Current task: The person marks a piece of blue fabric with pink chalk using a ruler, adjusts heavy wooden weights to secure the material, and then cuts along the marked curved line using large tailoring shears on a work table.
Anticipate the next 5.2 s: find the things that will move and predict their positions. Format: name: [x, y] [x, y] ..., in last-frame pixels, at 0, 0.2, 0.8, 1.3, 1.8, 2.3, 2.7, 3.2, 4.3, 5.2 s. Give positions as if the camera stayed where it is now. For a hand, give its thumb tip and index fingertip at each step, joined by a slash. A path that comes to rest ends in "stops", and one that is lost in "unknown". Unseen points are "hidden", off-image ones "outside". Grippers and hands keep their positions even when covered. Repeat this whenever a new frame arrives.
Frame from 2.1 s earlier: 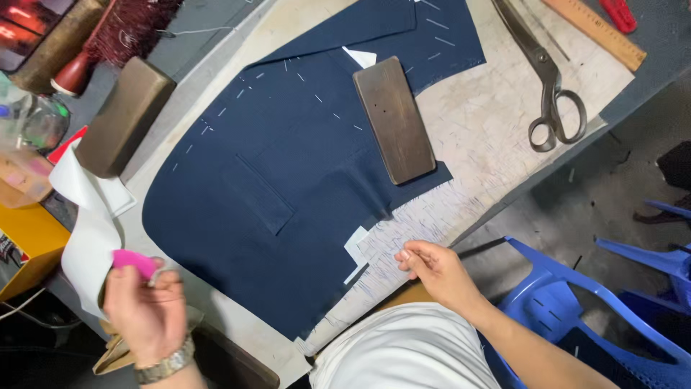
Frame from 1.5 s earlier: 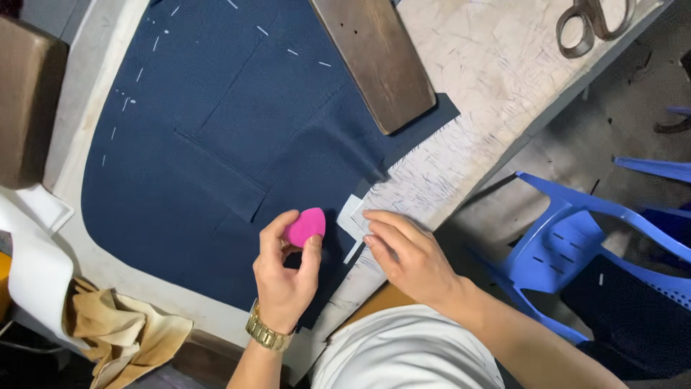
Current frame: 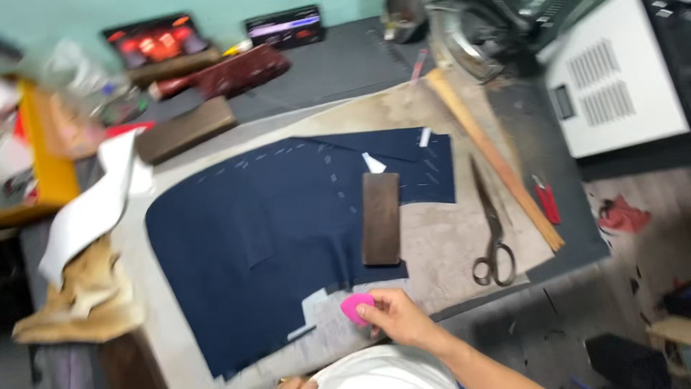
pink tailor's chalk: [357, 308] [383, 307] [371, 285] [360, 301] [367, 312] [374, 322] [352, 313] [321, 256] [298, 261] [299, 261]
short clear plastic ruler: hidden hidden hidden hidden hidden [255, 298] [334, 328] [313, 308] stops
right hand: [357, 310]/[353, 316] [383, 307]/[377, 309] [369, 293]/[362, 286] [354, 308]/[356, 295] unknown

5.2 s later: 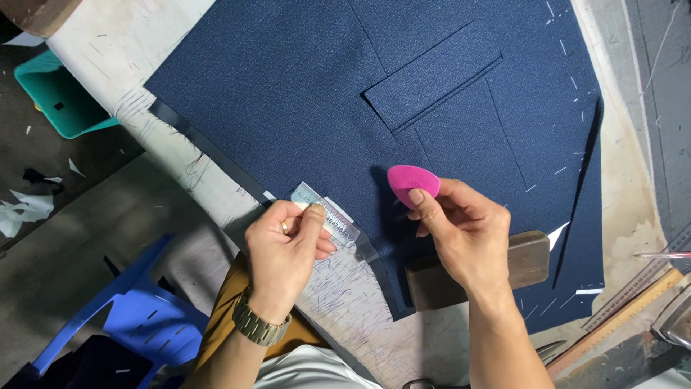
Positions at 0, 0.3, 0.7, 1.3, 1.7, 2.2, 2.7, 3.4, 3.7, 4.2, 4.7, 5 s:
pink tailor's chalk: [412, 185] [384, 190] [360, 178] [361, 180] [346, 193] [346, 193] [342, 196] [332, 199] [360, 207] [355, 203] [343, 199] [329, 195]
short clear plastic ruler: [327, 215] [327, 214] [327, 212] [327, 213] [327, 214] [326, 213] [325, 212] [321, 207] [323, 210] [324, 211] [325, 210] [317, 204]
right hand: [411, 191]/[411, 183] [386, 198]/[384, 198] [368, 177]/[372, 204] [367, 179]/[374, 206] [348, 197]/[347, 193] [347, 200]/[345, 189] [344, 206]/[342, 193] [334, 212]/[336, 197] [360, 222]/[360, 209] [358, 215]/[363, 220] [344, 210]/[349, 203] [335, 208]/[331, 185]

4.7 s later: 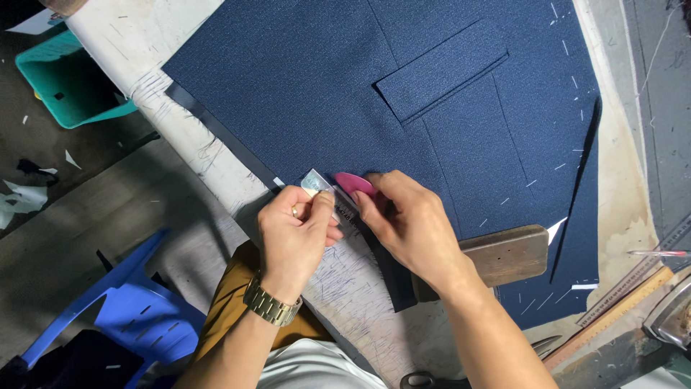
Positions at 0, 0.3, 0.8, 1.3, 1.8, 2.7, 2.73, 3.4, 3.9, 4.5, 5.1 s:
pink tailor's chalk: [354, 185] [340, 181] [382, 204] [399, 203] [386, 204] [362, 203] [362, 205] [401, 219] [379, 217] [407, 224] [397, 221]
short clear plastic ruler: [334, 198] [326, 192] [332, 199] [336, 203] [334, 202] [334, 202] [334, 202] [341, 206] [339, 205] [345, 210] [348, 213]
left hand: [328, 196]/[331, 208] [325, 197]/[330, 209] [327, 197]/[329, 211] [329, 198]/[331, 210] [330, 197]/[331, 211] [329, 197]/[329, 212] [329, 198]/[329, 212] [335, 200]/[336, 211] [334, 200]/[335, 211] [339, 204]/[340, 216] [343, 209]/[342, 217]
right hand: [355, 196]/[360, 190] [346, 194]/[342, 172] [384, 217]/[379, 195] [403, 212]/[403, 199] [384, 210]/[381, 195] [366, 218]/[366, 199] [367, 219]/[367, 201] [405, 228]/[403, 215] [380, 229]/[380, 215] [408, 237]/[407, 226] [401, 231]/[400, 225]

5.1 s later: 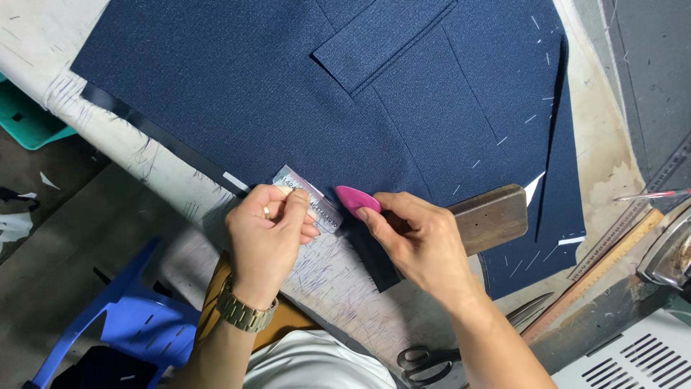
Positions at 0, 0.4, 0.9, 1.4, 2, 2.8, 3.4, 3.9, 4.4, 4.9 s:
pink tailor's chalk: [356, 201] [361, 189] [344, 200] [358, 209] [415, 299] [375, 259] [400, 293] [404, 291] [383, 271] [415, 305]
short clear plastic ruler: [310, 199] [310, 199] [309, 198] [309, 200] [362, 269] [357, 267] [360, 271] [364, 276] [360, 270] [367, 286]
left hand: [303, 195]/[304, 204] [304, 195]/[305, 205] [304, 194]/[306, 204] [303, 199]/[305, 208] [358, 268]/[356, 276] [359, 263]/[361, 273] [358, 268]/[356, 281] [361, 268]/[357, 283] [362, 268]/[359, 281] [361, 282]/[359, 292]
right hand: [361, 211]/[360, 204] [362, 202]/[365, 196] [349, 212]/[351, 207] [366, 224]/[368, 220] [419, 315]/[414, 296] [383, 274]/[383, 264] [405, 312]/[407, 290] [406, 310]/[407, 292] [388, 287]/[388, 270] [421, 322]/[417, 305]

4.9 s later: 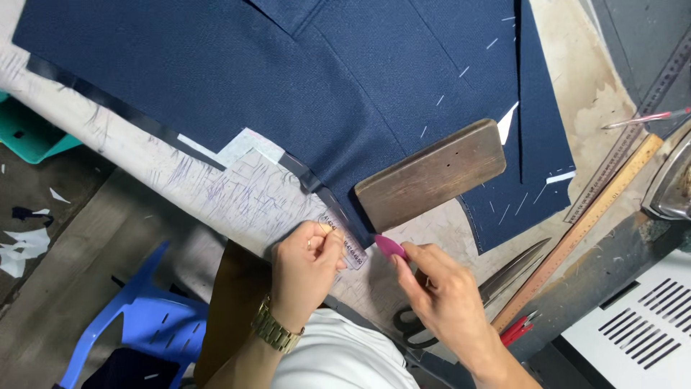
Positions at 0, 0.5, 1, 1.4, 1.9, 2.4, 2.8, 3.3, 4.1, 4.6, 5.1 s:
pink tailor's chalk: [390, 247] [383, 244] [364, 231] [375, 253] [378, 248] [373, 249] [405, 286] [373, 329] [201, 263] [193, 204] [226, 61]
short clear plastic ruler: [343, 239] [345, 238] [345, 239] [343, 239] [346, 241] [345, 240] [327, 254] [247, 217] [183, 65] [183, 65] hidden
left hand: [337, 236]/[336, 246] [342, 232]/[341, 243] [342, 232]/[342, 242] [343, 232]/[339, 246] [343, 234]/[339, 248] [343, 233]/[341, 246] [321, 251]/[323, 259] [244, 218]/[248, 203] [189, 257]/[209, 244] [191, 211]/[188, 213] [221, 77]/[218, 78]
right hand: [396, 264]/[393, 249] [389, 261]/[388, 247] [370, 245]/[369, 233] [380, 267]/[378, 253] [384, 264]/[383, 251] [380, 264]/[377, 252] [411, 299]/[402, 286] [381, 334]/[377, 346] [201, 276]/[202, 256] [272, 279]/[280, 264] [298, 227]/[289, 215]

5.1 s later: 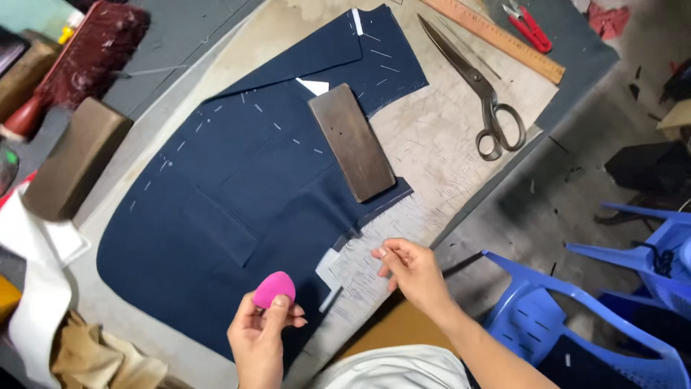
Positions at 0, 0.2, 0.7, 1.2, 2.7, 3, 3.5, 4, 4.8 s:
pink tailor's chalk: [274, 290] [291, 263] [347, 232] [351, 228] [338, 233] [356, 225] [358, 223] [328, 236] [330, 237]
left hand: [282, 294]/[283, 294] [299, 269]/[297, 261] [341, 243]/[340, 230] [348, 232]/[347, 225] [338, 239]/[333, 232] [352, 230]/[352, 222] [354, 229]/[354, 220] [327, 238]/[325, 238] [332, 240]/[329, 238]
right hand: [381, 251]/[375, 254] [372, 243]/[372, 245] [365, 235]/[370, 238] [362, 234]/[369, 237] [362, 233]/[368, 237] [362, 233]/[368, 237] [362, 232]/[367, 237] [363, 233]/[369, 236] [351, 241]/[359, 243]

